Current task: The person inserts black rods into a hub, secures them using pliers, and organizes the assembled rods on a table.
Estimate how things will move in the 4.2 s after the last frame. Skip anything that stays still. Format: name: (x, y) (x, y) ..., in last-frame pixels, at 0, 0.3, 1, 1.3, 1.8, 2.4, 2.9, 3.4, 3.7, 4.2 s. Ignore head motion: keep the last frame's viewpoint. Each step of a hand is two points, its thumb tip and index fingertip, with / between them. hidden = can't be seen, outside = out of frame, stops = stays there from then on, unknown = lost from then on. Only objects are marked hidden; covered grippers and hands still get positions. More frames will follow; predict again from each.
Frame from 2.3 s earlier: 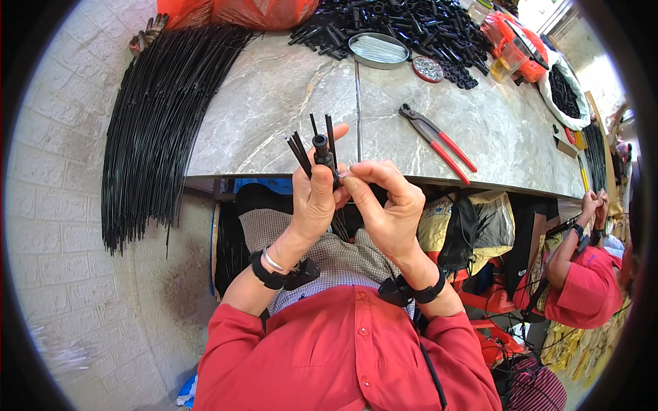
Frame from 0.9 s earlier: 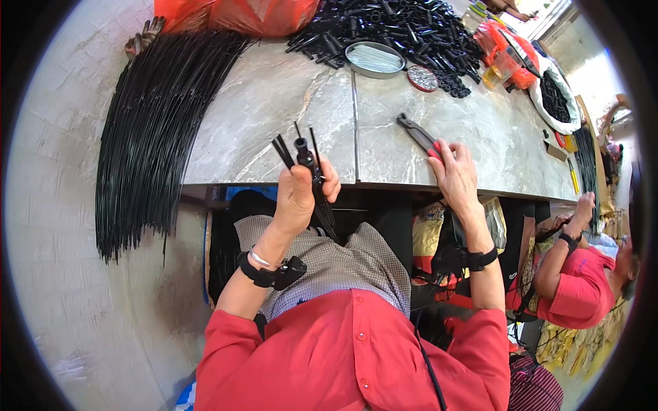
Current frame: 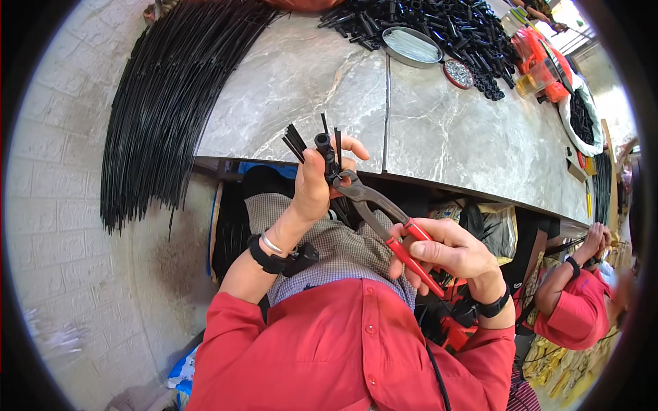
bundle of black umbrella ribs with hub: (332, 180) (332, 184) (331, 187) (341, 190) (348, 178) (264, 225) (274, 191) (322, 229) (346, 232) (384, 203)
red-handled pliers: (391, 226) (394, 233) (403, 234) (408, 235) (399, 229) (480, 142) (481, 151) stops
left hand: (300, 153)/(360, 158) (303, 164)/(363, 165) (300, 164)/(360, 160) (314, 167)/(368, 169) (335, 146)/(376, 167) (198, 187)/(226, 142) (80, 243)/(87, 242) (120, 247)/(132, 252) (125, 243)/(138, 250) (150, 216)/(165, 227)
right hand: (413, 246)/(389, 241) (410, 249)/(395, 258) (423, 248)/(398, 245) (424, 251)/(410, 255) (406, 249)/(409, 259) (475, 158)/(488, 141) (419, 252)/(420, 221) (438, 230)/(411, 202) (508, 238)/(473, 192) (509, 201)/(487, 199)

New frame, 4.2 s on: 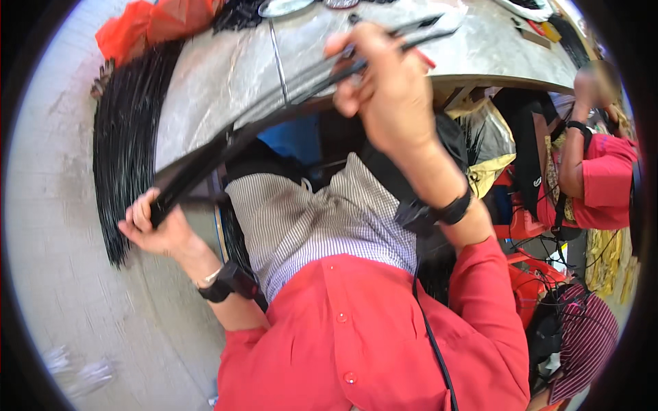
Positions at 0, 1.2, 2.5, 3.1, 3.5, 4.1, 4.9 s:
bundle of black umbrella ribs with hub: (257, 121) (293, 101) (245, 81) (254, 79) (242, 91) (237, 98) (236, 102)
small round black notched cap: hidden hidden (397, 8) (369, 28) (358, 58) (354, 59) (351, 57)
left hand: (119, 223)/(133, 229) (282, 40)/(285, 15) (252, 70)/(238, 44) (260, 64)/(249, 36) (247, 70)/(233, 41) (241, 69)/(228, 40) (248, 66)/(234, 39)
right hand: (355, 35)/(341, 53) (279, 84)/(284, 87) (392, 15)/(396, 8) (373, 34)/(366, 25) (371, 59)/(362, 47) (367, 58)/(360, 51) (351, 61)/(359, 55)

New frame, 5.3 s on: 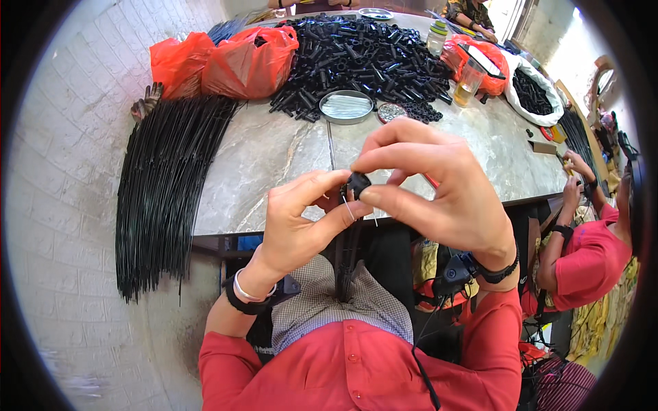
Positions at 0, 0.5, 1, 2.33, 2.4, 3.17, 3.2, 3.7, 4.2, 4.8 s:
bundle of black umbrella ribs with hub: (347, 245) (352, 248) (352, 252) (331, 253) (329, 252) (319, 251) (318, 252) (328, 259) (339, 250) (337, 253)
small round black notched cap: (359, 184) (370, 188) (357, 190) (333, 186) (330, 185) (313, 190) (308, 193) (295, 216) (302, 214) (300, 212)
left hand: (359, 208)/(355, 176) (368, 203)/(368, 172) (357, 206)/(360, 177) (343, 211)/(337, 174) (342, 207)/(330, 170) (315, 204)/(323, 179) (311, 207)/(322, 183) (297, 231)/(314, 204) (306, 229)/(322, 202) (302, 223)/(321, 199)
right hand: (379, 189)/(368, 166) (392, 198)/(383, 181) (385, 199)/(371, 181) (352, 203)/(346, 173) (348, 204)/(341, 172) (332, 203)/(330, 176) (330, 207)/(330, 178) (328, 218)/(321, 209) (334, 210)/(325, 209) (328, 215)/(326, 211)

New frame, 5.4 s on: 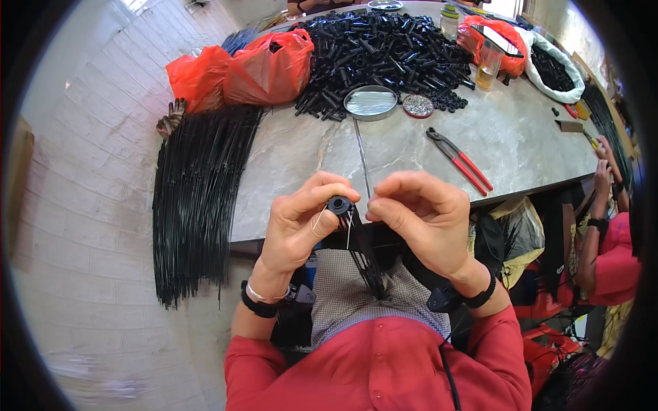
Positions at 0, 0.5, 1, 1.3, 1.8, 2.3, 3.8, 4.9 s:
bundle of black umbrella ribs with hub: (362, 255) (361, 251) (360, 249) (361, 249) (362, 254) (364, 254) (361, 258) (347, 218)
small round black notched cap: (338, 204) (346, 195) (348, 185) (348, 183) (351, 186) (351, 184) (346, 187) (316, 136)
left hand: (338, 217)/(353, 193) (348, 208)/(361, 182) (351, 196)/(359, 177) (352, 195)/(354, 167) (349, 198)/(354, 172) (346, 204)/(344, 175) (353, 195)/(365, 161) (296, 143)/(332, 134)
right hand: (375, 207)/(375, 190) (367, 197)/(369, 187) (367, 208)/(369, 192) (366, 206)/(365, 185) (365, 209)/(367, 200) (367, 201)/(367, 190) (357, 206)/(375, 190) (357, 225)/(357, 215)

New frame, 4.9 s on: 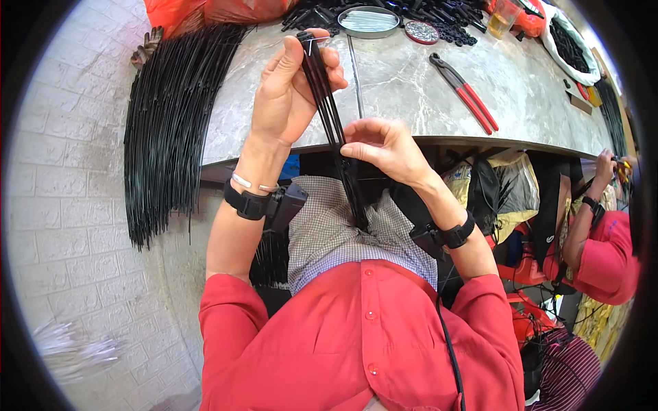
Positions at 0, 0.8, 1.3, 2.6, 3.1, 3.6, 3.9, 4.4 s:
bundle of black umbrella ribs with hub: (335, 136) (326, 142) (279, 153) (269, 140) (283, 136) (279, 144) (273, 139) (281, 149)
small round black notched cap: (304, 37) (195, 38) (136, 52) (148, 61) (176, 59) (173, 67) (179, 65) (236, 73)
left hand: (279, 44)/(325, 37) (237, 23)/(283, 8) (115, 56)/(141, 44) (131, 70)/(152, 48) (157, 70)/(190, 41) (150, 81)/(182, 53) (155, 79)/(190, 52) (212, 82)/(257, 49)
right hand: (346, 147)/(346, 137) (334, 160)/(335, 142) (347, 200)/(335, 183) (354, 196)/(340, 181) (352, 193)/(343, 179) (344, 193)/(343, 182) (321, 173)/(324, 158) (313, 140)/(321, 119)

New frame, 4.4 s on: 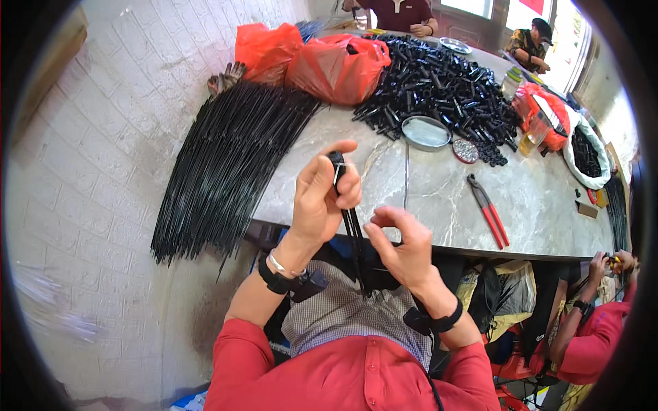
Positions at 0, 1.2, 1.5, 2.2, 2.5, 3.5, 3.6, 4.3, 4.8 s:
bundle of black umbrella ribs with hub: (354, 231) (365, 219) (357, 223) (387, 245) (377, 238) (376, 246) (375, 244) (378, 240) (381, 241)
red-handled pliers: (488, 210) (488, 210) (485, 204) (447, 256) (444, 266) (430, 259) (427, 255) (417, 271) (425, 271)
small round black notched cap: (335, 158) (320, 144) (308, 151) (303, 210) (345, 196) (374, 217) (375, 216) (379, 218) (381, 220)
left hand: (318, 160)/(354, 143) (317, 148)/(342, 135) (289, 149)/(323, 139) (255, 168)/(335, 179) (313, 168)/(364, 173) (362, 195)/(391, 210) (362, 193)/(391, 209) (367, 198)/(391, 220) (373, 200)/(392, 224)
right hand: (369, 227)/(380, 213) (471, 205)/(478, 197) (484, 209)/(491, 205) (449, 284)/(447, 249) (445, 289)/(445, 256) (438, 277)/(440, 245) (437, 272)/(438, 241) (422, 294)/(423, 271) (432, 278)/(438, 256)

